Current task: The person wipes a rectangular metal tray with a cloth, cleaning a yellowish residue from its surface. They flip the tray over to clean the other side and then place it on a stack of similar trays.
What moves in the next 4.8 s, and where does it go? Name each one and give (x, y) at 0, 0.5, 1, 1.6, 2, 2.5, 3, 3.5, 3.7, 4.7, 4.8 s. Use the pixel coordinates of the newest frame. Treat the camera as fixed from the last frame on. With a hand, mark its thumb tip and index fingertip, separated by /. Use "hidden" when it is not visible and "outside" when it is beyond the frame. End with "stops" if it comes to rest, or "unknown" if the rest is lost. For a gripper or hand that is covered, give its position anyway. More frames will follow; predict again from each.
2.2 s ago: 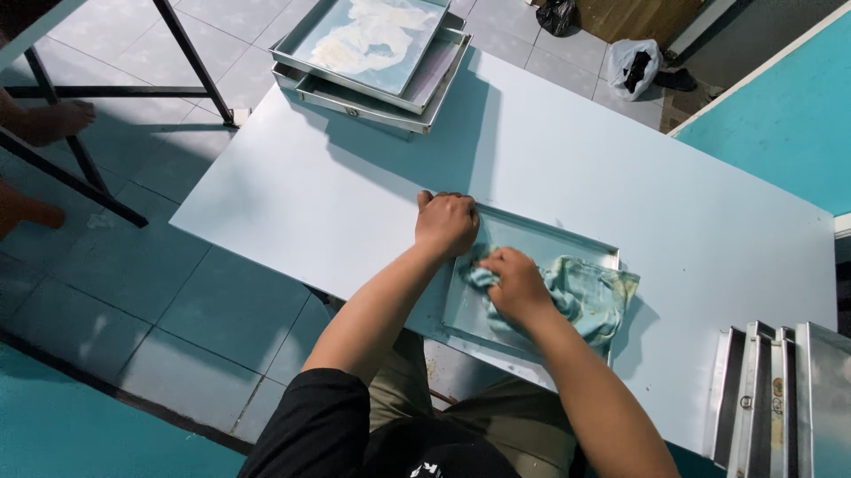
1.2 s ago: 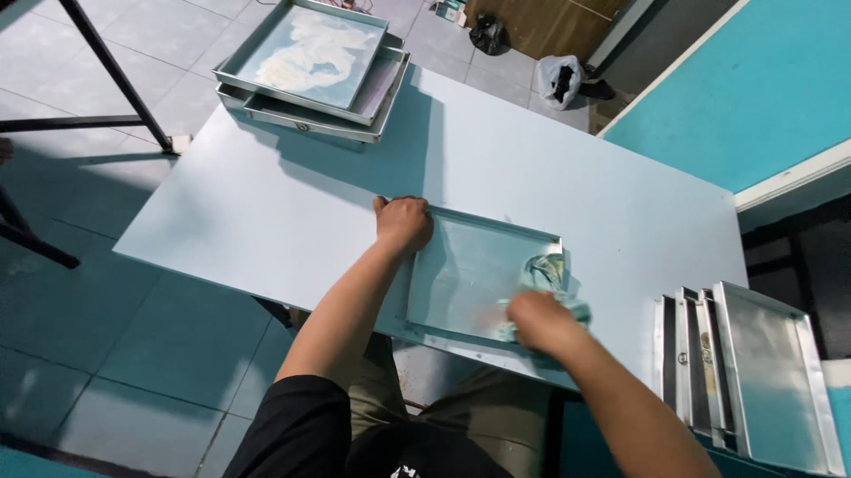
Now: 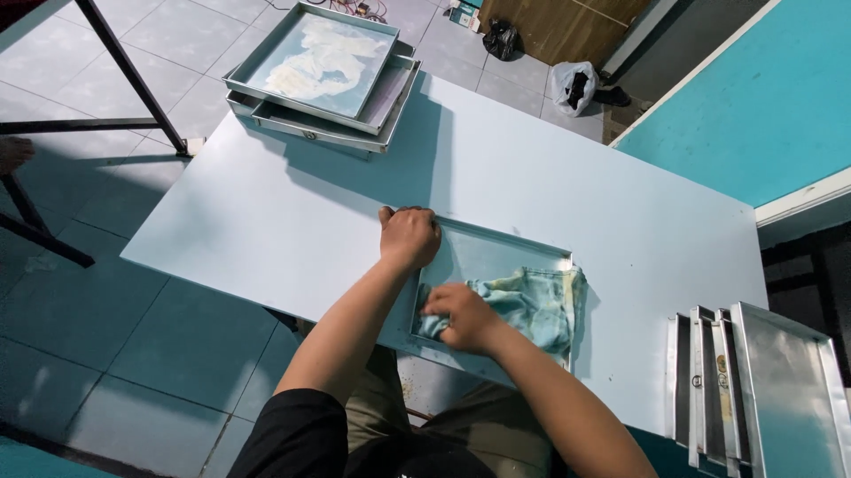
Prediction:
stained blue-green cloth: (521, 307) (520, 308) (524, 308) (524, 311) (523, 309) (524, 300) (516, 289) (520, 307) (520, 309) (517, 293) (519, 294)
left hand: (432, 225)/(429, 232) (434, 222)/(413, 222) (410, 324)/(408, 320) (420, 342)/(418, 338) (438, 362)/(450, 346) (444, 347)/(445, 352) (453, 345)/(441, 351) (446, 349)/(442, 352) (446, 350)/(446, 348) (458, 354)/(444, 354) (458, 355)/(444, 354)
right hand: (443, 326)/(425, 317) (434, 325)/(420, 319) (430, 324)/(431, 317) (438, 324)/(437, 302) (433, 321)/(430, 305) (432, 275)/(435, 262) (440, 231)/(452, 221) (427, 307)/(435, 301) (426, 318)/(428, 305) (436, 240)/(444, 232) (434, 251)/(445, 249)

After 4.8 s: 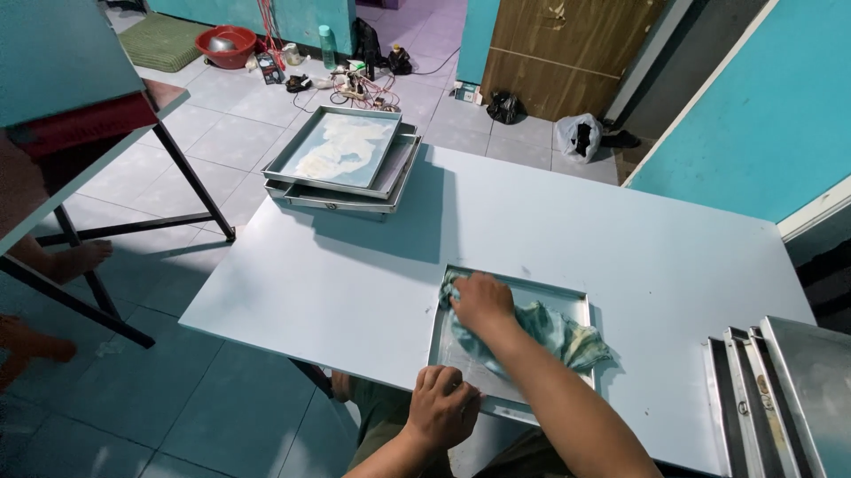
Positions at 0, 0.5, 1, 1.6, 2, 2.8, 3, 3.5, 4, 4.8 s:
stained blue-green cloth: (539, 331) (549, 346) (572, 353) (545, 328) (556, 343) (571, 378) (572, 380) (568, 351) (544, 338) (618, 369)
right hand: (451, 297)/(462, 295) (481, 380)/(474, 366) (563, 372)/(572, 378) (477, 299)/(455, 288) (529, 298)/(518, 303) (553, 373)/(543, 385) (576, 342)/(570, 350) (574, 312)/(568, 314) (471, 319)/(454, 311) (588, 395)/(591, 401)

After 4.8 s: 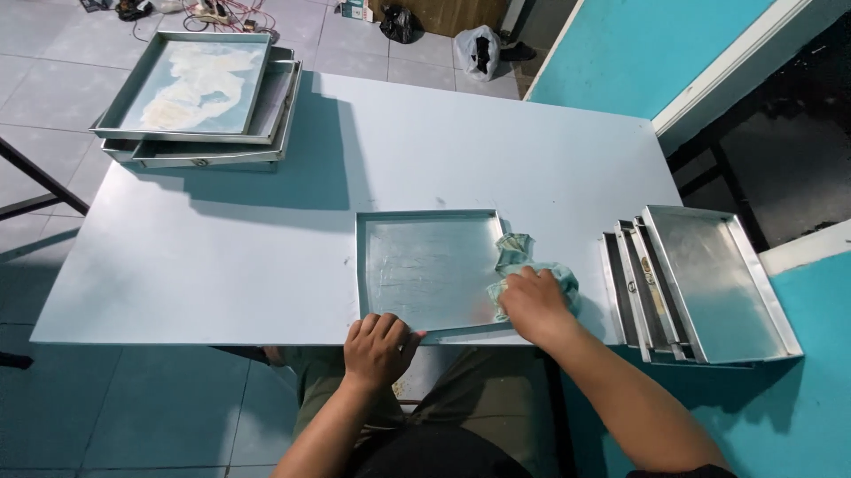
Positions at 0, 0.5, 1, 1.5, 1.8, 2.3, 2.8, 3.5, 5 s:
rectangular metal tray: (433, 271) (433, 269) (432, 268) (435, 270) (425, 267) (436, 261) (447, 216) (403, 249) (435, 283)
stained blue-green cloth: (535, 276) (520, 223) (478, 253) (513, 262) (576, 286) (551, 284) stops
left hand: (414, 334)/(401, 339) (411, 334)/(403, 339) (408, 330)/(401, 336) (412, 334)/(399, 338) (400, 333)/(393, 335) (402, 323)/(394, 322) (347, 270)/(363, 287) (358, 295)/(360, 291) (397, 313)/(373, 267)
right hand: (512, 305)/(514, 309) (487, 223)/(484, 232) (419, 297)/(411, 293) (516, 279)/(506, 271) (586, 284)/(585, 268) (555, 288)/(558, 277) (545, 286)/(549, 282) (547, 289)/(549, 282) (564, 286)/(567, 280)

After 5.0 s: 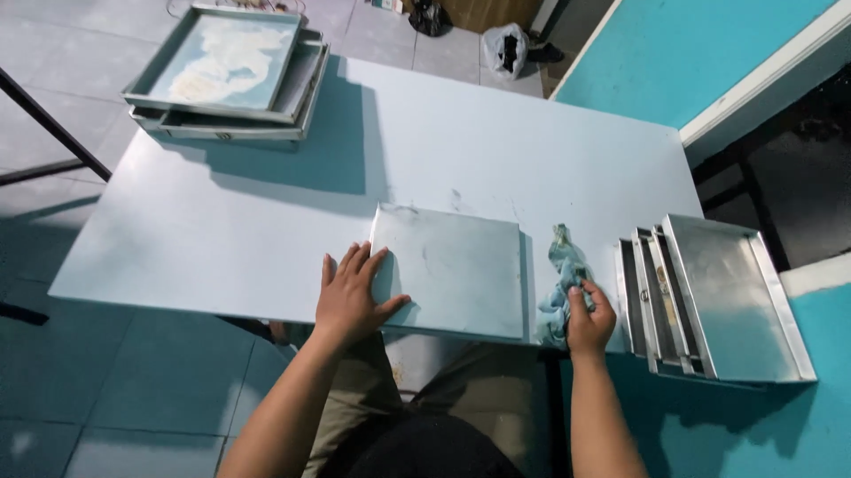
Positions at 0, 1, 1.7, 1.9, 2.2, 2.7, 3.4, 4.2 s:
stained blue-green cloth: (562, 287) (529, 263) (535, 267) (515, 281) (542, 274) (526, 288) (527, 272) (545, 282)
right hand: (575, 288)/(578, 283) (455, 263)/(457, 256) (465, 266)/(465, 263) (429, 299)/(427, 296) (502, 256)/(506, 249) (452, 287)/(453, 280) (455, 257)/(454, 252) (524, 250)/(525, 244)

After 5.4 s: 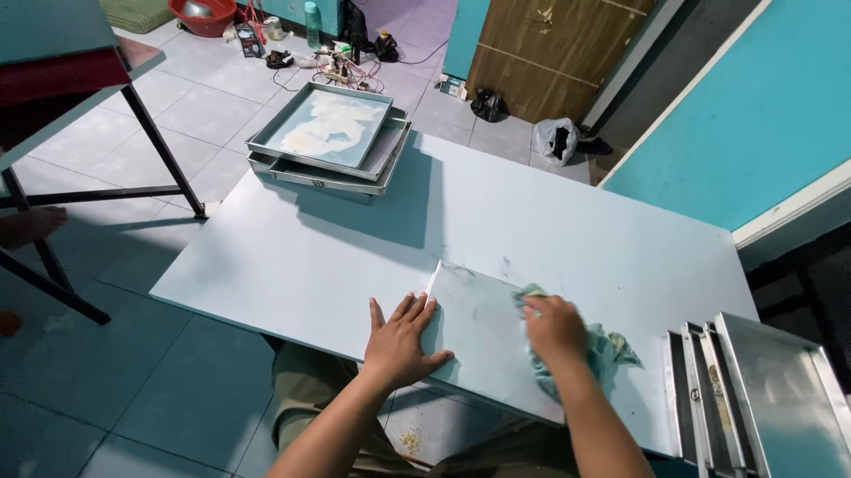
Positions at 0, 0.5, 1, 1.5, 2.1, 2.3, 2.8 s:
stained blue-green cloth: (582, 351) (575, 347) (578, 342) (572, 332) (554, 322) (536, 319) (531, 316)
left hand: (451, 352)/(436, 301) (453, 352)/(435, 302) (453, 351)/(437, 301) (455, 352)/(438, 303) (456, 352)/(433, 295) (458, 350)/(427, 289) (458, 350)/(421, 289)
right hand: (528, 311)/(526, 302) (498, 311)/(497, 301) (509, 297)/(512, 293) (500, 282)/(498, 278) (473, 281)/(470, 277) (440, 305)/(434, 299) (437, 297)/(430, 292)

